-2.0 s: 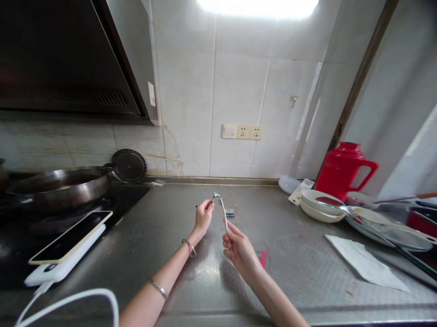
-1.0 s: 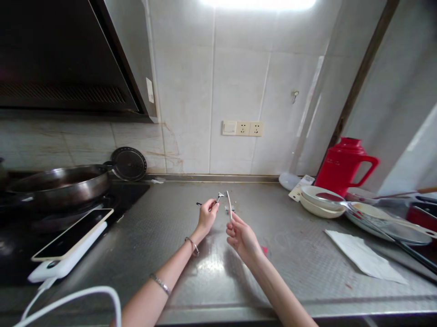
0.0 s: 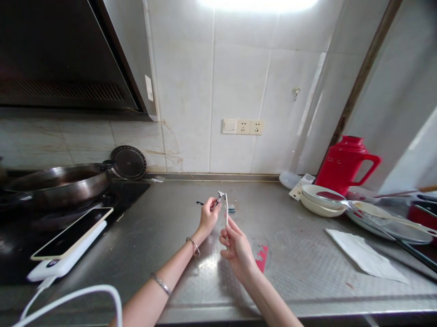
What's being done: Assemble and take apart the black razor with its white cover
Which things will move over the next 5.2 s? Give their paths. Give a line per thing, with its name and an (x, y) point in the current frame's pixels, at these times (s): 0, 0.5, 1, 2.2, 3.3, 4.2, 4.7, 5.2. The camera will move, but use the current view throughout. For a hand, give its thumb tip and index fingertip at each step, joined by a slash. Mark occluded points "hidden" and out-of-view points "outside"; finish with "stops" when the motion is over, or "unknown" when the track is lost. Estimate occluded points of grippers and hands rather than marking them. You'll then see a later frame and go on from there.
white toothbrush: (227, 213) (222, 214) (243, 189) (239, 199) stops
left hand: (221, 204)/(221, 203) (219, 201)/(218, 201) (218, 198)/(219, 199) (221, 200)/(221, 209) (217, 196)/(219, 208) (220, 203)/(222, 202) stops
right hand: (224, 227)/(225, 215) (222, 226)/(222, 215) (246, 189)/(246, 202) (241, 197)/(243, 209) (243, 197)/(245, 209) (246, 191)/(250, 205) stops

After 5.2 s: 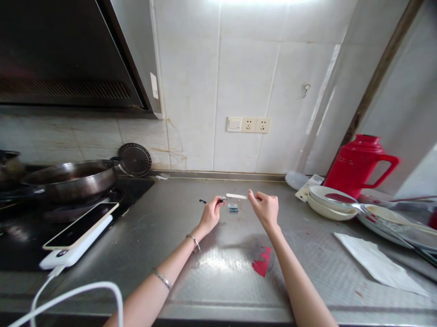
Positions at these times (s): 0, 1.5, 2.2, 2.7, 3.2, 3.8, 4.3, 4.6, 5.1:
black razor handle: (218, 203) (211, 198) (212, 192) (216, 193) (214, 194) (212, 192) (212, 196) (214, 201) (218, 205)
white toothbrush: (244, 197) (219, 209) (221, 203) (222, 201) (221, 209) (227, 203) (231, 189) (227, 191) (229, 198)
left hand: (223, 204)/(226, 204) (216, 196)/(218, 199) (214, 195)/(215, 197) (217, 197)/(219, 199) (217, 196)/(218, 199) (215, 194)/(216, 197) (216, 197)/(215, 201) (219, 197)/(216, 203) (223, 202)/(219, 208)
right hand: (250, 192)/(255, 205) (218, 211)/(216, 217) (219, 207)/(218, 212) (220, 204)/(221, 211) (220, 209)/(221, 218) (225, 209)/(223, 211) (232, 192)/(234, 203) (228, 190)/(235, 203) (232, 196)/(240, 208)

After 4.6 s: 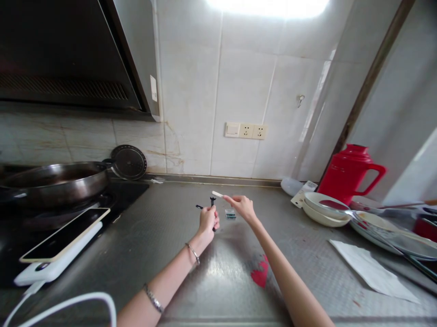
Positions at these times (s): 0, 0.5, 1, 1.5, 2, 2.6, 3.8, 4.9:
black razor handle: (212, 207) (217, 211) (218, 212) (217, 213) (219, 213) (220, 212) (220, 207) (216, 207)
white toothbrush: (225, 197) (228, 204) (235, 204) (234, 204) (232, 206) (237, 203) (228, 228) (226, 232)
left hand: (217, 203)/(214, 210) (221, 209)/(217, 215) (223, 210)/(218, 216) (223, 212)/(219, 217) (225, 210)/(219, 216) (225, 211)/(221, 217) (225, 205)/(221, 210) (221, 205)/(218, 208)
right hand: (226, 196)/(234, 209) (230, 202)/(238, 214) (234, 203)/(240, 214) (233, 203)/(240, 214) (234, 204)/(240, 214) (235, 203)/(241, 213) (226, 220)/(227, 224) (234, 213)/(231, 212)

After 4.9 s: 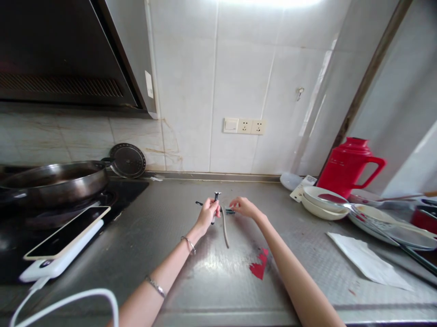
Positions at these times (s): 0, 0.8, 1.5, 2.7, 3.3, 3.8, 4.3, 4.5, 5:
razor cartridge with green strip: (230, 211) (230, 211) (229, 210) (224, 194) stops
left hand: (220, 201)/(217, 205) (222, 203)/(221, 205) (222, 202)/(219, 205) (215, 201)/(218, 203) (223, 206)/(222, 203) stops
right hand: (233, 208)/(230, 208) (231, 210)/(230, 211) (232, 209)/(231, 211) (228, 196)/(224, 194) stops

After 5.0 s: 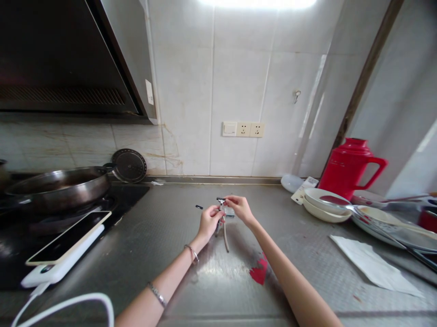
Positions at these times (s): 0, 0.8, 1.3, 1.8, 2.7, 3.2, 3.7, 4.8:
black razor handle: (220, 212) (218, 211) (212, 208) (213, 208) (218, 220) (217, 222) stops
razor cartridge with green strip: (221, 199) (220, 198) (209, 193) (209, 189) (216, 211) stops
left hand: (225, 211)/(223, 209) (224, 209)/(221, 207) (213, 200)/(214, 201) (211, 199)/(215, 199) (200, 203)/(205, 206) (200, 203)/(205, 205) (198, 203)/(201, 205) (199, 207)/(198, 211)
right hand: (225, 200)/(222, 200) (225, 200)/(221, 201) (226, 196)/(225, 200) (213, 208)/(214, 217) (218, 222)/(221, 224) (218, 224)/(220, 227) (221, 213)/(225, 219) (238, 208)/(234, 207)

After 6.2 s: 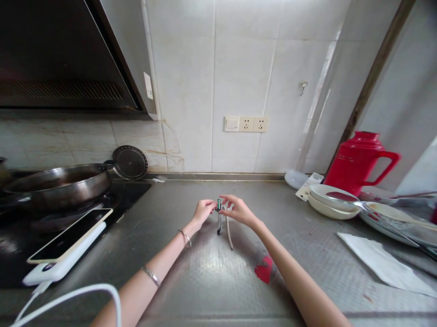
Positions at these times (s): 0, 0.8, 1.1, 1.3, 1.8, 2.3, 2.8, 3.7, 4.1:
black razor handle: (219, 223) (219, 223) (219, 223) (219, 223) (219, 223) (219, 221) (219, 219) (221, 207) (224, 205)
black razor cartridge: (218, 204) (220, 209) (220, 208) (229, 204) (233, 209) (231, 211) (232, 210) hidden hidden
razor cartridge with green strip: (218, 208) (218, 208) (218, 208) (218, 208) (218, 208) (218, 208) (218, 208) (219, 195) (221, 193)
clear plastic razor cover: (221, 203) (222, 209) (222, 208) (230, 204) (233, 208) (232, 209) (232, 208) hidden hidden
left hand: (217, 203)/(218, 208) (219, 211)/(219, 217) (218, 206)/(218, 212) (213, 200)/(215, 205) (220, 216)/(215, 222) (221, 219)/(216, 225) (222, 221)/(217, 224) (223, 213)/(219, 214) (226, 210)/(221, 215)
right hand: (221, 212)/(219, 198) (223, 213)/(220, 210) (225, 209)/(224, 209) (233, 205)/(233, 205) (237, 210)/(236, 209) (236, 210)/(235, 210) (237, 206)/(235, 207) (221, 203)/(222, 204) (224, 203)/(224, 202)

